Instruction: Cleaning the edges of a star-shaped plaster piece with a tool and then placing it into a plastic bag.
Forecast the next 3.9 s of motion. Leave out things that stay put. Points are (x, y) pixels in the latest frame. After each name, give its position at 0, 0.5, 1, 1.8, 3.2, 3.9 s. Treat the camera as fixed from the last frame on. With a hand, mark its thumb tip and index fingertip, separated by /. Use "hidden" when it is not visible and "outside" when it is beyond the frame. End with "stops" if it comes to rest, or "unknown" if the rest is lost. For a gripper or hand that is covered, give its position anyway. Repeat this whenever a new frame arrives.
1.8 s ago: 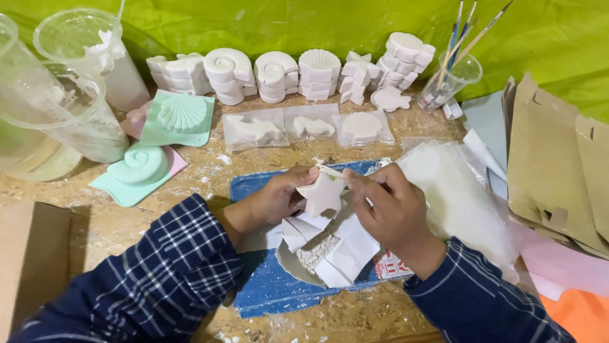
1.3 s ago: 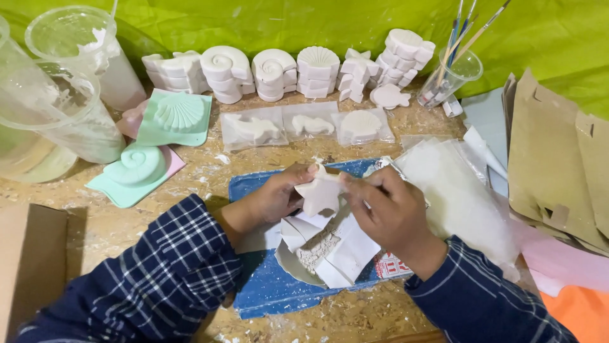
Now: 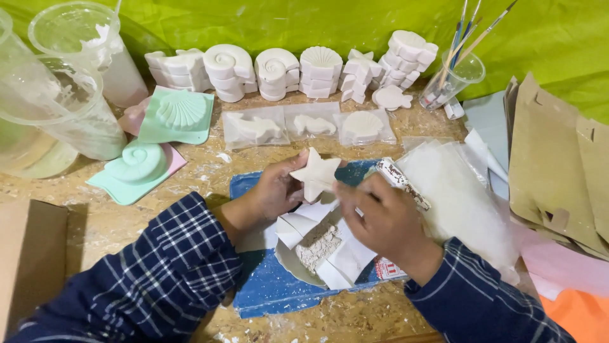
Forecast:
white star-shaped plaster piece: (316, 175) (313, 166) (317, 155) (323, 156) (325, 162) (328, 176)
thin flat scraping stick: (333, 190) (328, 180) (333, 177) (337, 162) (344, 157) (346, 159)
left hand: (304, 148)/(321, 181) (297, 146)/(322, 173) (298, 142)/(324, 169) (317, 158)/(328, 162) (322, 163)/(334, 165) (321, 165)/(341, 154)
right hand: (342, 197)/(345, 206) (344, 193)/(340, 193) (354, 185)/(348, 178) (354, 172)/(345, 163) (363, 169)/(354, 158) (368, 165)/(357, 158)

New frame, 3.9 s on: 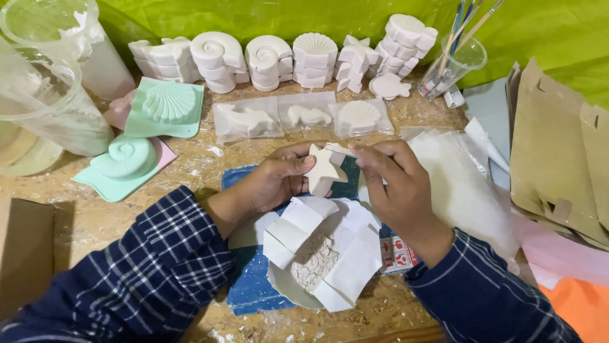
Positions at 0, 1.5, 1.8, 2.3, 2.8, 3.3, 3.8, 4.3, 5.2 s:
white star-shaped plaster piece: (324, 169) (321, 165) (315, 166) (317, 166) (313, 167) (308, 163) stops
thin flat scraping stick: (342, 151) (343, 147) (342, 152) (332, 148) (322, 164) (319, 177) (325, 162) (328, 160) (333, 155)
left hand: (316, 157)/(337, 146) (314, 156)/(333, 140) (311, 148)/(329, 143) (310, 154)/(329, 143) (307, 154)/(329, 143) (302, 148)/(324, 137) stops
right hand: (364, 157)/(353, 150) (363, 160)/(356, 147) (361, 155)/(351, 145) (350, 161)/(345, 151) (340, 173)/(331, 167) (336, 181)/(325, 173) (347, 172)/(337, 160) (350, 169)/(345, 160) (355, 165)/(347, 154)

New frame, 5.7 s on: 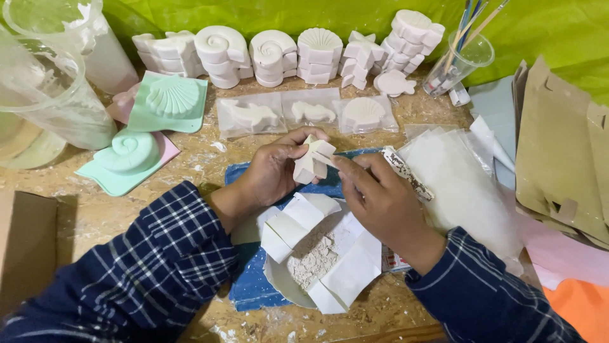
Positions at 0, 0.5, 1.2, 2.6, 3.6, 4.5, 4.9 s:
thin flat scraping stick: (325, 160) (320, 167) (333, 152) (342, 144) (337, 150) (325, 160) (324, 164)
right hand: (347, 172)/(338, 163) (341, 176)/(333, 167) (355, 162)/(347, 152) (360, 159)/(353, 145) (351, 162)/(345, 150) (345, 169)/(335, 159) (343, 175)/(336, 164)

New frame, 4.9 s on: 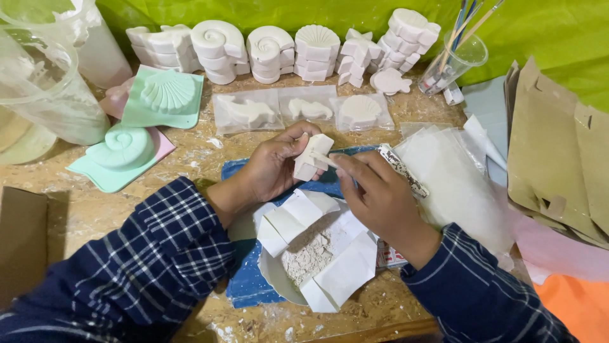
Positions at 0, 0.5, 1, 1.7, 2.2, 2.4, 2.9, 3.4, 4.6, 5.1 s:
thin flat scraping stick: (324, 159) (325, 158) (329, 154) (332, 151) (349, 142) (346, 142) (327, 156) (320, 165) (328, 153) (326, 148)
left hand: (308, 136)/(324, 137) (310, 139)/(325, 139) (310, 137)/(325, 139) (309, 143)/(317, 126) (309, 140)/(327, 126) (309, 147)/(329, 135) (308, 145)/(326, 133) (307, 141)/(323, 133) (307, 142)/(323, 133) (307, 137)/(321, 126)
right hand: (341, 171)/(335, 160) (345, 165)/(335, 157) (345, 164)/(339, 153) (342, 162)/(335, 148) (363, 148)/(356, 135) (359, 151)/(354, 136) (342, 167)/(335, 154) (339, 171)/(331, 160) (347, 162)/(337, 151) (348, 162)/(340, 151)

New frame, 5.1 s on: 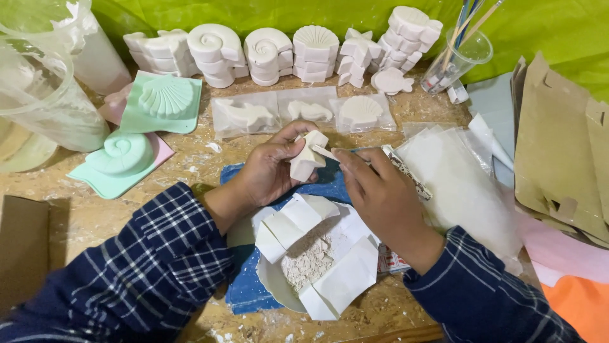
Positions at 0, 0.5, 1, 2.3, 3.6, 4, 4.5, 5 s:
white star-shaped plaster piece: (308, 156) (313, 162) (309, 164) (319, 154) (328, 159) (329, 160) (320, 153) (328, 166)
thin flat scraping stick: (324, 152) (321, 154) (319, 161) (342, 141) (336, 209) stops
left hand: (305, 141)/(320, 129) (311, 147)/(325, 136) (307, 148)/(324, 140) (317, 151)/(324, 134) (332, 178)/(329, 129) (330, 179)/(324, 143) (331, 174)/(324, 133) (337, 185)/(339, 147)
right hand: (347, 166)/(339, 155) (344, 165)/(336, 155) (339, 172)/(331, 160) (359, 147)/(349, 135) (337, 185)/(325, 140) (330, 201)/(319, 147) (336, 191)/(320, 152) (347, 206)/(350, 169)

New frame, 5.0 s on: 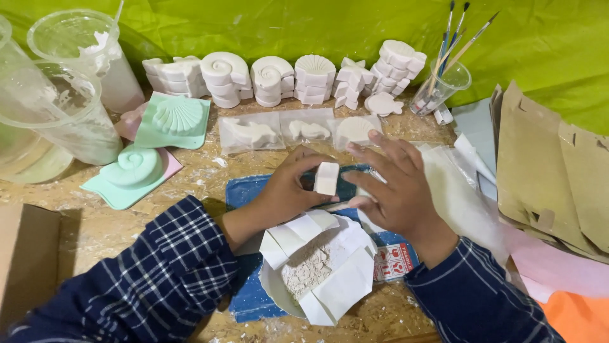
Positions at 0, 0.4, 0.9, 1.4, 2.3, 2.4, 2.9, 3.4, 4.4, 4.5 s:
white star-shaped plaster piece: (326, 178) (324, 169) (324, 174) (323, 174) (329, 179) (331, 186) (331, 184) (331, 186) (317, 163) (322, 167)
left hand: (335, 196)/(336, 161) (334, 189)/(330, 155) (334, 190)/(329, 156) (332, 191)/(330, 158) (335, 194)/(325, 137) (336, 198)/(330, 145) (341, 213)/(346, 165) (339, 210)/(343, 172) (319, 162)/(332, 149) (317, 153)/(339, 151)
right hand: (345, 213)/(347, 180) (344, 202)/(343, 164) (340, 203)/(328, 178) (346, 205)/(358, 189) (336, 195)/(328, 169) (336, 197)/(331, 175) (330, 203)/(326, 189) (344, 189)/(344, 180) (346, 207)/(328, 158) (343, 205)/(324, 164)

